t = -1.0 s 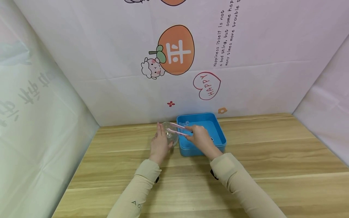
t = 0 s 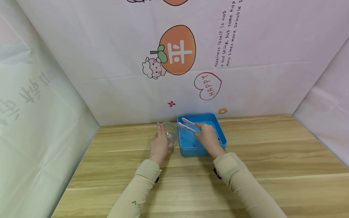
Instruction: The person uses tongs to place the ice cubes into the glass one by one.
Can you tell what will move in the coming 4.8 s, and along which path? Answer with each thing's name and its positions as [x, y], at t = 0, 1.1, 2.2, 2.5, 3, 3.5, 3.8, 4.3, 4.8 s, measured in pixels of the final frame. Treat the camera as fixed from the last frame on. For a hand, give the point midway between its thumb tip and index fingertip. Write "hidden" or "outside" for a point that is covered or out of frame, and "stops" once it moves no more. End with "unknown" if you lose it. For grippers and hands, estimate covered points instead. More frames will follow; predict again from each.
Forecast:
pink-tipped tongs: [195, 128] [196, 136] [196, 136] [200, 135] [203, 130] [197, 127] [192, 127] [187, 130] [187, 132]
clear ice cube: hidden hidden [183, 132] [185, 131] [187, 124] [180, 121] [174, 121] [169, 126] [169, 129]
right hand: [197, 129] [198, 137] [198, 136] [201, 135] [204, 130] [198, 127] [193, 127] [188, 131] [187, 133]

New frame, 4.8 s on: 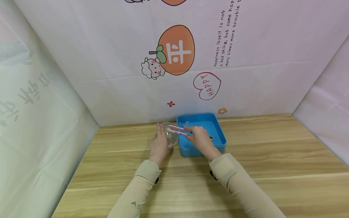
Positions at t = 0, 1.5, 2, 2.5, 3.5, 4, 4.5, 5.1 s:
pink-tipped tongs: [187, 132] [187, 132] [186, 132] [186, 132] [196, 128] [197, 132] stops
right hand: [187, 133] [187, 133] [187, 133] [188, 133] [197, 128] [199, 133] stops

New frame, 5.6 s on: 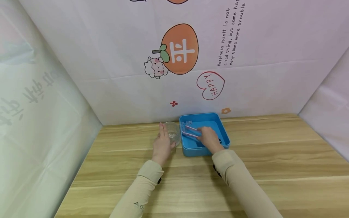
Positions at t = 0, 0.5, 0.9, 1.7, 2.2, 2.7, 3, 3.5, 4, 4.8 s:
pink-tipped tongs: [198, 134] [199, 136] [200, 136] [205, 132] [201, 128] [193, 129] [192, 130] [191, 131] stops
clear ice cube: hidden [185, 132] [185, 132] [189, 125] [184, 121] [176, 123] [174, 125] [173, 126] stops
right hand: [200, 134] [201, 136] [201, 136] [206, 132] [202, 128] [194, 130] [193, 130] [192, 132] stops

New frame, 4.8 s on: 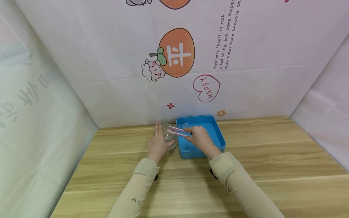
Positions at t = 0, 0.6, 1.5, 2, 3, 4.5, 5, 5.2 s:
pink-tipped tongs: [187, 133] [186, 133] [195, 131] [196, 134] [195, 134] [197, 134] [202, 128] [200, 126]
clear ice cube: hidden hidden hidden hidden hidden [184, 126] [186, 121] [183, 119]
right hand: [187, 134] [187, 134] [197, 131] [199, 134] [197, 134] [199, 133] [203, 128] [202, 126]

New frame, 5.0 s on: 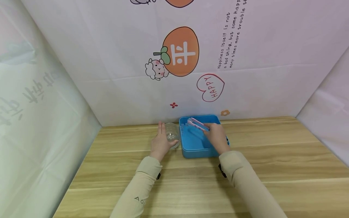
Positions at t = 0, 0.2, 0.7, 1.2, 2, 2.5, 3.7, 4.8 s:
pink-tipped tongs: [205, 128] [203, 126] [194, 129] [191, 133] [190, 134] [191, 134] [203, 131] [199, 138]
clear ice cube: [189, 121] [186, 118] [174, 123] [172, 129] [172, 129] hidden hidden hidden
right hand: [207, 127] [205, 126] [195, 129] [192, 135] [191, 135] [191, 135] [204, 131] [201, 138]

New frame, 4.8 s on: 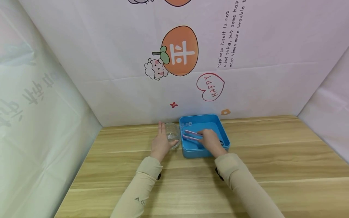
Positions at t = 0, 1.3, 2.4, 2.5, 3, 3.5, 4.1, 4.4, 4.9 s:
pink-tipped tongs: [199, 137] [197, 135] [205, 134] [205, 133] [204, 128] [193, 129] [191, 132] stops
clear ice cube: hidden hidden [191, 128] [191, 127] [188, 122] [174, 124] [173, 128] [173, 128] hidden
right hand: [201, 137] [199, 135] [207, 133] [207, 133] [206, 128] [193, 130] [191, 133] stops

